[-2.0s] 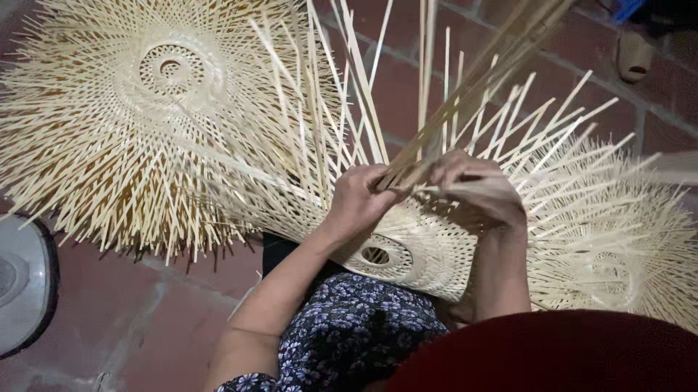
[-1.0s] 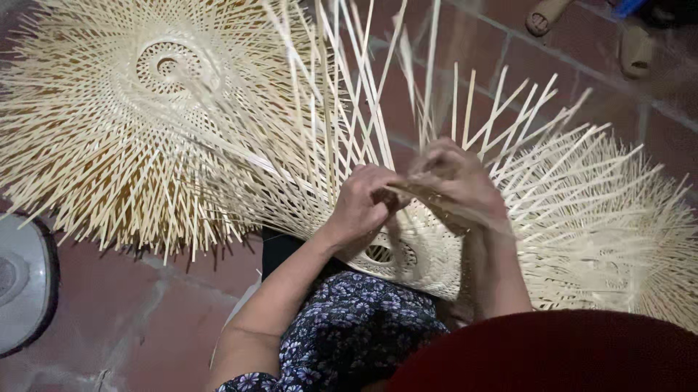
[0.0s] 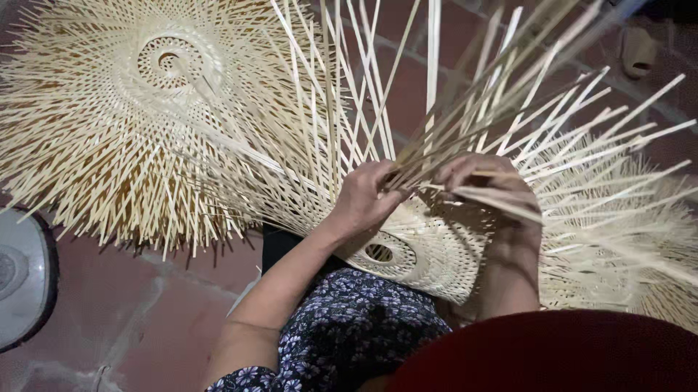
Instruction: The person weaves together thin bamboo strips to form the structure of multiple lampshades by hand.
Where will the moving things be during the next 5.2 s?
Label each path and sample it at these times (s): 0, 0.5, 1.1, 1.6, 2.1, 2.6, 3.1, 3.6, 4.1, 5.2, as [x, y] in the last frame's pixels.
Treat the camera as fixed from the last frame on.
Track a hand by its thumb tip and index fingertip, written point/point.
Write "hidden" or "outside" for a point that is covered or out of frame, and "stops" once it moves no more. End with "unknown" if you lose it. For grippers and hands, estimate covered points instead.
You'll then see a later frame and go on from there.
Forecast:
left hand: [405, 189]/[405, 172] [412, 189]/[412, 191] [415, 192]/[410, 189] [427, 202]/[421, 197] [407, 187]/[402, 181] [402, 168]/[378, 132] [418, 195]/[402, 161] [413, 188]/[404, 178] [418, 186]/[407, 182] [407, 185]/[401, 185]
right hand: [473, 185]/[456, 181] [427, 160]/[429, 146] [430, 162]/[440, 162] [410, 171]/[412, 153] [472, 180]/[458, 179] [435, 153]/[431, 152] [443, 157]/[453, 147] [445, 155]/[448, 150] [446, 163]/[433, 160] [457, 176]/[444, 168]

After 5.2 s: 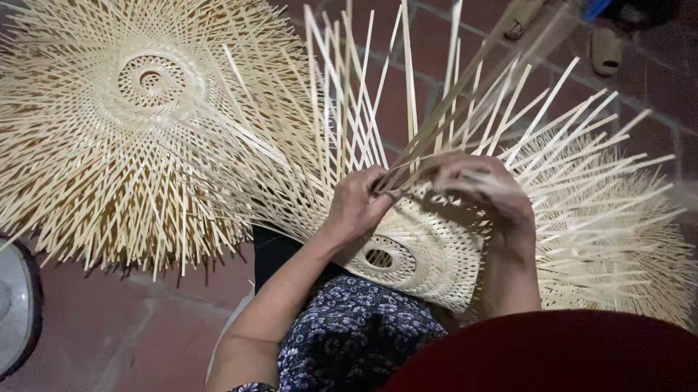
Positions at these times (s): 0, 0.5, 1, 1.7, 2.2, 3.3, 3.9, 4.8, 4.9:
partly woven bamboo lampshade: [408, 231] [411, 231] [412, 235] [412, 229] [409, 230] [465, 82] [380, 229] [391, 227] [391, 226]
left hand: [397, 191]/[391, 191] [402, 194]/[401, 193] [415, 201]/[411, 198] [423, 199]/[412, 196] [404, 192]/[397, 178] outside [370, 185]/[362, 165] [390, 193]/[378, 179] [389, 190]/[378, 185]
right hand: [444, 180]/[432, 173] [429, 160]/[429, 155] [398, 177]/[412, 159] [399, 173]/[407, 170] [475, 196]/[445, 190] [549, 5]/[535, 12] [409, 165]/[406, 165] [412, 164]/[407, 155] [414, 164]/[409, 156]

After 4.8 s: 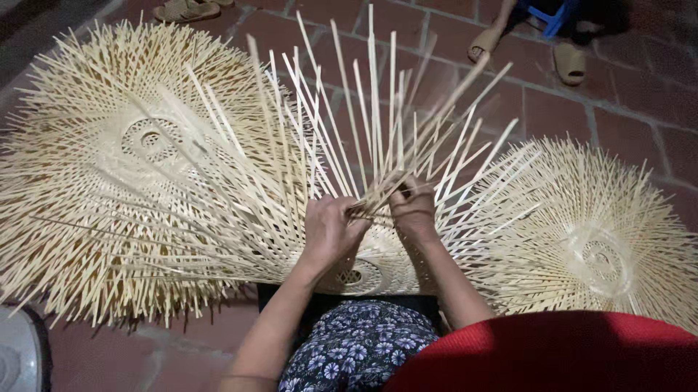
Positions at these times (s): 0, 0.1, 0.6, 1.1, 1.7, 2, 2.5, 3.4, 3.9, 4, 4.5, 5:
left hand: [371, 214]/[356, 203] [368, 211]/[358, 209] [365, 210]/[367, 209] [370, 217]/[366, 210] [376, 219]/[376, 215] [370, 215]/[370, 210] [362, 214]/[367, 211] [370, 214]/[372, 204] [368, 214]/[371, 207] [372, 215]/[374, 210] [369, 211]/[366, 206] [376, 217]/[376, 217]
right hand: [388, 183]/[382, 175] [390, 183]/[384, 176] [392, 182]/[398, 175] [394, 210]/[393, 205] [392, 181]/[393, 174] [392, 182]/[399, 166] [388, 187]/[389, 182] [392, 176]/[392, 158] [386, 183]/[391, 178] [387, 192]/[387, 187] [417, 205]/[407, 205] [392, 182]/[393, 180]

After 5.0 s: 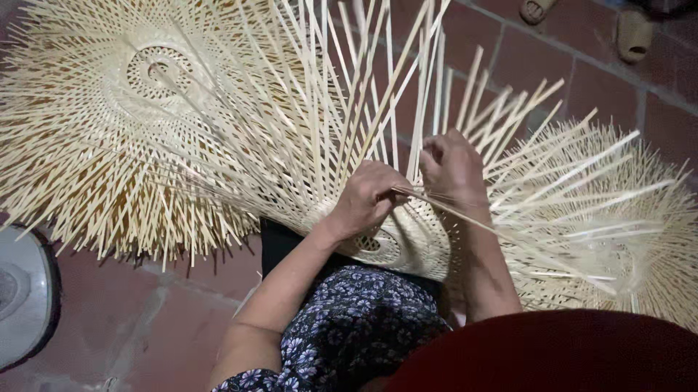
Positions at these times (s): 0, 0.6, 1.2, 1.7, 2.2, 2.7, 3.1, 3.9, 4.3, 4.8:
left hand: [405, 191]/[405, 191] [400, 179]/[400, 179] [398, 176]/[397, 158] [397, 181]/[380, 158] [400, 189]/[398, 184] [403, 190]/[403, 186] [403, 187]/[405, 188] [407, 187]/[412, 186] [402, 182]/[406, 182] [417, 194]/[417, 191]
right hand: [425, 157]/[426, 155] [424, 180]/[426, 182] [426, 151]/[426, 141] [429, 153]/[426, 150] [414, 158]/[416, 151] [412, 174]/[414, 166] [410, 181]/[408, 165] [429, 164]/[443, 138] [433, 161]/[437, 155] [416, 176]/[424, 163]

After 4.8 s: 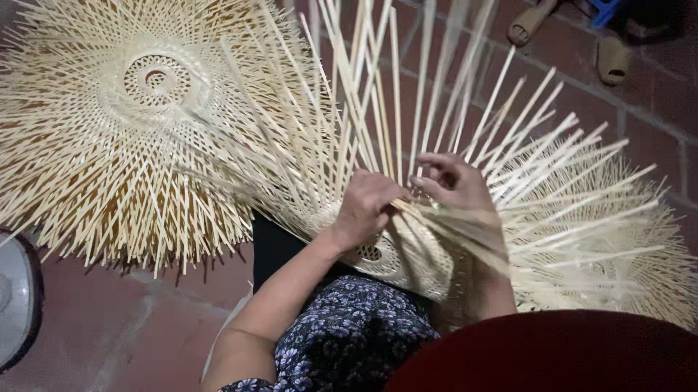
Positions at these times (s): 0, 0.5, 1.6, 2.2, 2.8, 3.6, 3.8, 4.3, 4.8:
left hand: [413, 199]/[412, 196] [399, 194]/[391, 193] [405, 188]/[402, 182] [407, 190]/[407, 192] [414, 189]/[415, 189] [404, 187]/[395, 180] [403, 191]/[395, 180] [394, 186]/[394, 179] [383, 170]/[366, 135]
right hand: [412, 181]/[419, 168] [440, 169]/[432, 165] [457, 191]/[441, 187] [429, 155]/[430, 153] [426, 160]/[424, 152] [432, 168]/[431, 164] [454, 189]/[443, 176] [458, 186]/[445, 176] [438, 153]/[451, 161]

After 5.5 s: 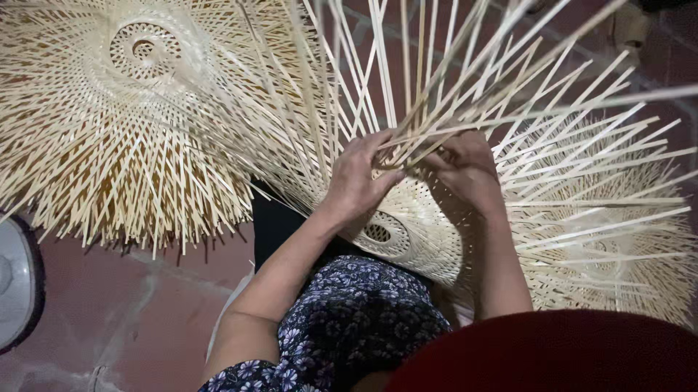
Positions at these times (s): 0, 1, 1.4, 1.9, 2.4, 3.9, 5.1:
partly woven bamboo lampshade: [407, 208] [409, 210] [410, 213] [411, 211] [409, 211] [412, 213] [519, 124]
left hand: [404, 178]/[393, 140] [412, 169]/[411, 162] [407, 174]/[408, 173] [406, 170]/[409, 170] [412, 175]/[413, 172] [415, 172]/[413, 169] [570, 57]/[611, 13]
right hand: [420, 158]/[422, 146] [419, 161]/[424, 145] [428, 176]/[431, 159] [427, 137]/[435, 126] [413, 149]/[421, 149] [414, 150]/[418, 148] [510, 110]/[509, 103]

